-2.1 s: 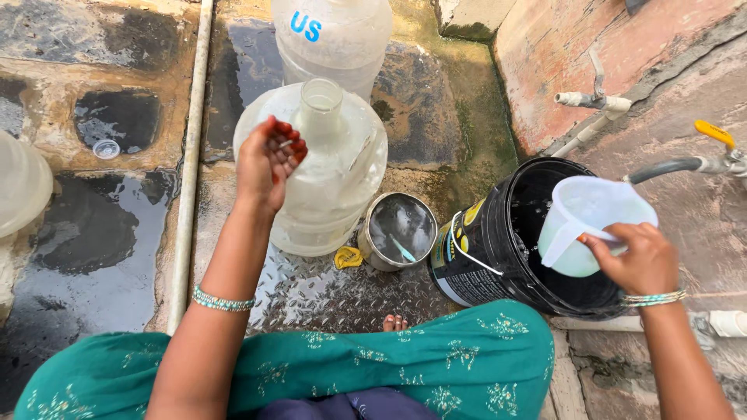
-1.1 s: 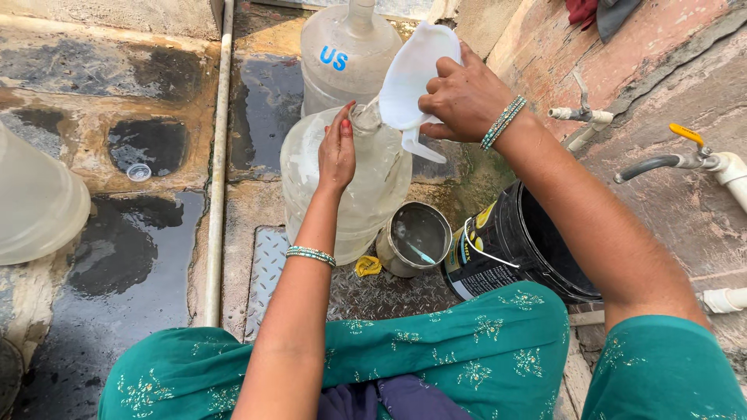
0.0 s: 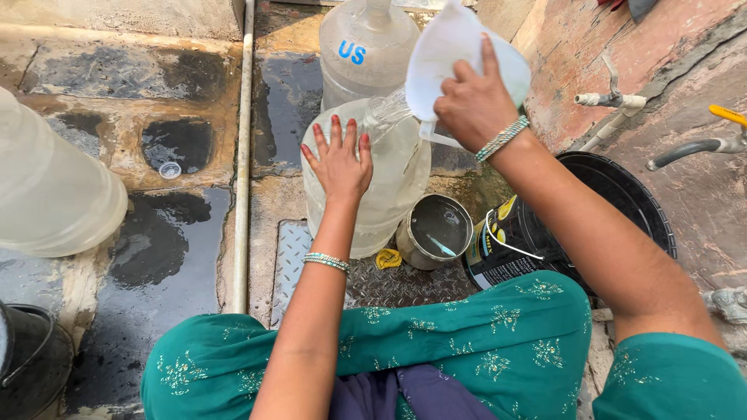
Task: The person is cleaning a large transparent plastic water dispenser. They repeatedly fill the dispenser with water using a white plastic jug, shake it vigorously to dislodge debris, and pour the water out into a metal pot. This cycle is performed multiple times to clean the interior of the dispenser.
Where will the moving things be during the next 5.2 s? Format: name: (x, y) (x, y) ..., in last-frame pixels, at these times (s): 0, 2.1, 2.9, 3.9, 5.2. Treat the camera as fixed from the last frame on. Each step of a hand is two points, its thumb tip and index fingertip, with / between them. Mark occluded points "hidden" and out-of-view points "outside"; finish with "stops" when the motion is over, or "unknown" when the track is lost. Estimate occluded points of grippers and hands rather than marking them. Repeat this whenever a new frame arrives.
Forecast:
large transparent plastic water dispenser bottle: (370, 175) (391, 96) (333, 97) (332, 97) (325, 196)
white plastic jug: (461, 70) (577, 225) stops
left hand: (360, 140)/(349, 122) (215, 181)/(222, 149) (140, 102)/(159, 104) (92, 140)/(118, 102) (221, 149)/(183, 179)

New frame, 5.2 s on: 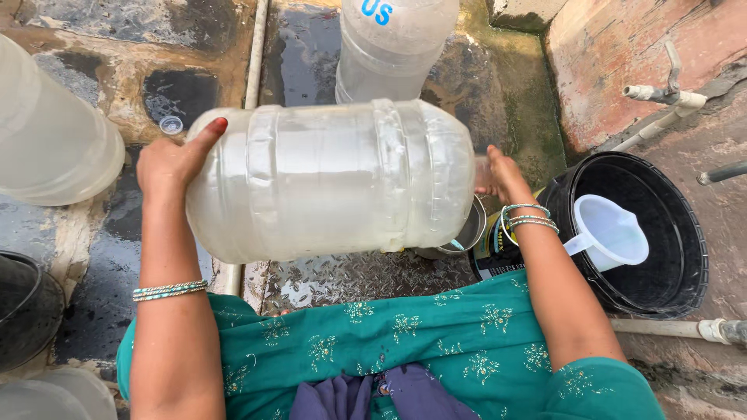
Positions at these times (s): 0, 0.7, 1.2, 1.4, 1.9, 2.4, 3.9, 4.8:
large transparent plastic water dispenser bottle: (335, 178) (339, 143) (331, 74) (343, 92) (341, 91) (350, 137) (360, 79) (338, 93)
left hand: (219, 123)/(180, 152) (215, 109)/(181, 115) outside/(2, 103) (181, 134)/(135, 88) (118, 118)/(121, 105) (223, 117)/(190, 131) (170, 164)/(101, 77) (150, 146)/(108, 80)
right hand: (495, 139)/(483, 154) (503, 143)/(487, 158) (583, 113)/(563, 87) (555, 122)/(529, 115) (572, 116)/(551, 104) (524, 131)/(503, 150) (594, 99)/(559, 83) (581, 109)/(558, 93)

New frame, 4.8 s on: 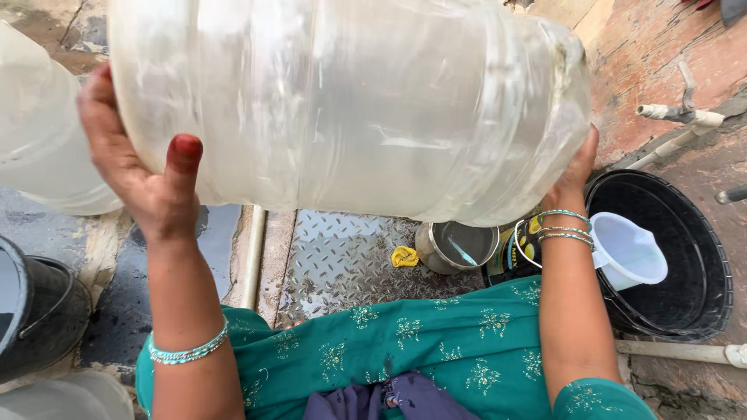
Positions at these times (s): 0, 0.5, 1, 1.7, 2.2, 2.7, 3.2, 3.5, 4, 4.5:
large transparent plastic water dispenser bottle: (348, 103) (334, 143) (503, 59) (497, 53) (548, 104) (517, 81) (534, 12) (540, 54) (552, 72) (483, 5)
left hand: (180, 145)/(144, 87) (201, 121)/(174, 124) (481, 135)/outside (489, 163)/(473, 136) (485, 181)/(477, 165) (499, 178)/(484, 162) (502, 159)/(495, 134) (483, 166)/(479, 148) (477, 157)/(470, 144) (422, 117)/(427, 104)
right hand: (580, 121)/(557, 106) (518, 146)/(500, 153) (446, 166)/(429, 155) (471, 154)/(462, 139) (489, 174)/(478, 159) (487, 167)/(472, 153) (485, 143)/(474, 128) (494, 144)/(478, 132) (506, 157)/(484, 143) (425, 147)/(433, 120)

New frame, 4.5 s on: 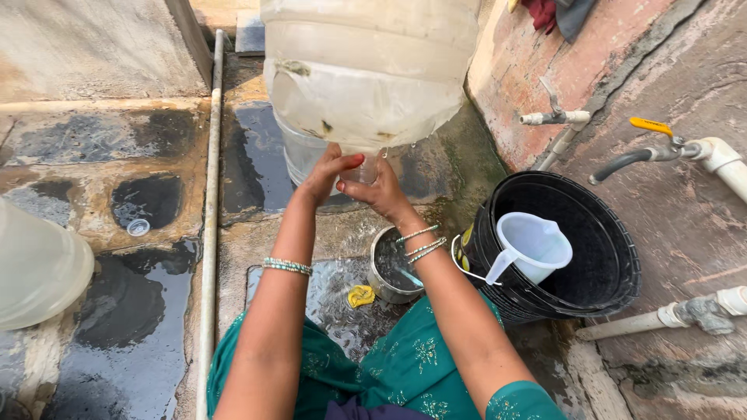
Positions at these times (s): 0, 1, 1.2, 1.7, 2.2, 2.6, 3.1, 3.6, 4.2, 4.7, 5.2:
large transparent plastic water dispenser bottle: (368, 56) (291, 101) (300, 70) (311, 91) (312, 80) (334, 84) (317, 68) (296, 78) (132, 133) (383, 72) (142, 171)
left hand: (345, 156)/(351, 145) (283, 189)/(294, 181) (277, 194)/(298, 183) (274, 180)/(292, 171) (283, 180)/(302, 169) (288, 182)/(303, 172) (282, 183)/(305, 176) (283, 193)/(305, 186) (96, 189)/(130, 155) (104, 144)/(143, 90) (72, 162)/(108, 126)
right hand: (346, 180)/(349, 156) (287, 174)/(299, 162) (293, 170)/(301, 161) (297, 170)/(307, 162) (294, 166)/(303, 157) (307, 169)/(316, 159) (305, 157)/(312, 144) (298, 188)/(309, 169) (316, 194)/(325, 170) (330, 172)/(341, 152) (320, 190)/(330, 169)

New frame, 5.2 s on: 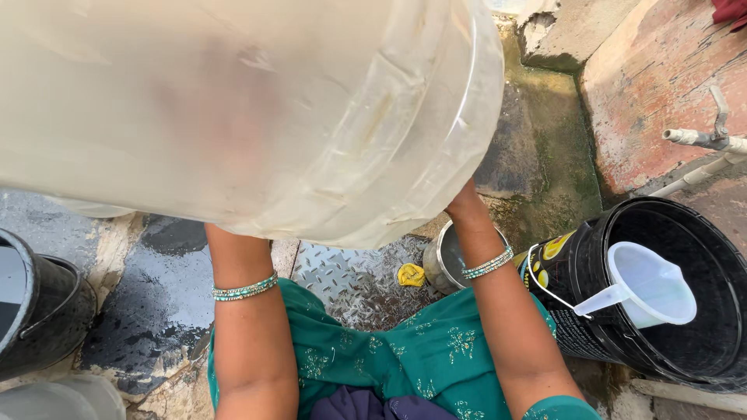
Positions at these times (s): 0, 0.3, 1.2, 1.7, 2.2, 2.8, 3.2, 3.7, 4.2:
large transparent plastic water dispenser bottle: (257, 105) (493, 82) (430, 92) (419, 109) (482, 101) (313, 99) (530, 84) (339, 102) (552, 92)
left hand: (205, 81)/(236, 51) (328, 79)/(318, 28) (233, 88)/(254, 49) (161, 82)/(202, 55) (192, 78)/(239, 89) (165, 95)/(192, 50) (292, 79)/(337, 42) (183, 89)/(211, 50) (318, 83)/(345, 46)
right hand: (416, 165)/(429, 144) (427, 154)/(446, 136) (409, 158)/(435, 133) (404, 163)/(420, 140) (406, 162)/(415, 149) (382, 171)/(396, 148) (432, 144)/(450, 123) (402, 162)/(414, 133) (438, 138)/(454, 115)

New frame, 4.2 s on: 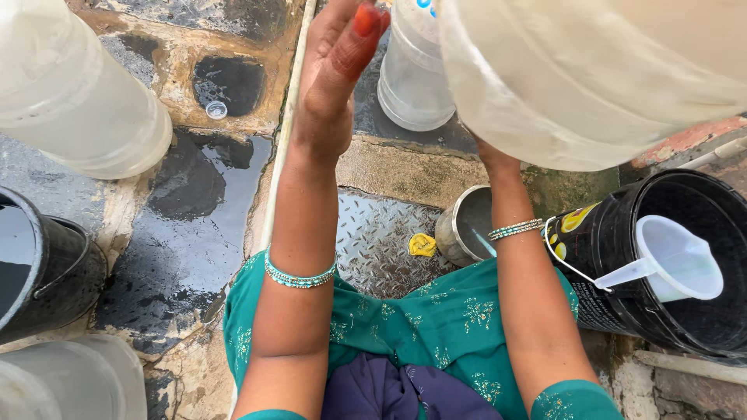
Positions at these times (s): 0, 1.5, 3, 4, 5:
large transparent plastic water dispenser bottle: (589, 64) (305, 63) (581, 80) (580, 68) (560, 74)
left hand: (345, 30)/outside (153, 10)/outside (265, 30)/outside (298, 30)/outside (309, 23)/outside
right hand: (459, 110)/(478, 85) (424, 133)/(444, 95) (448, 118)/(453, 102) (463, 106)/(472, 90) (464, 118)/(471, 100)

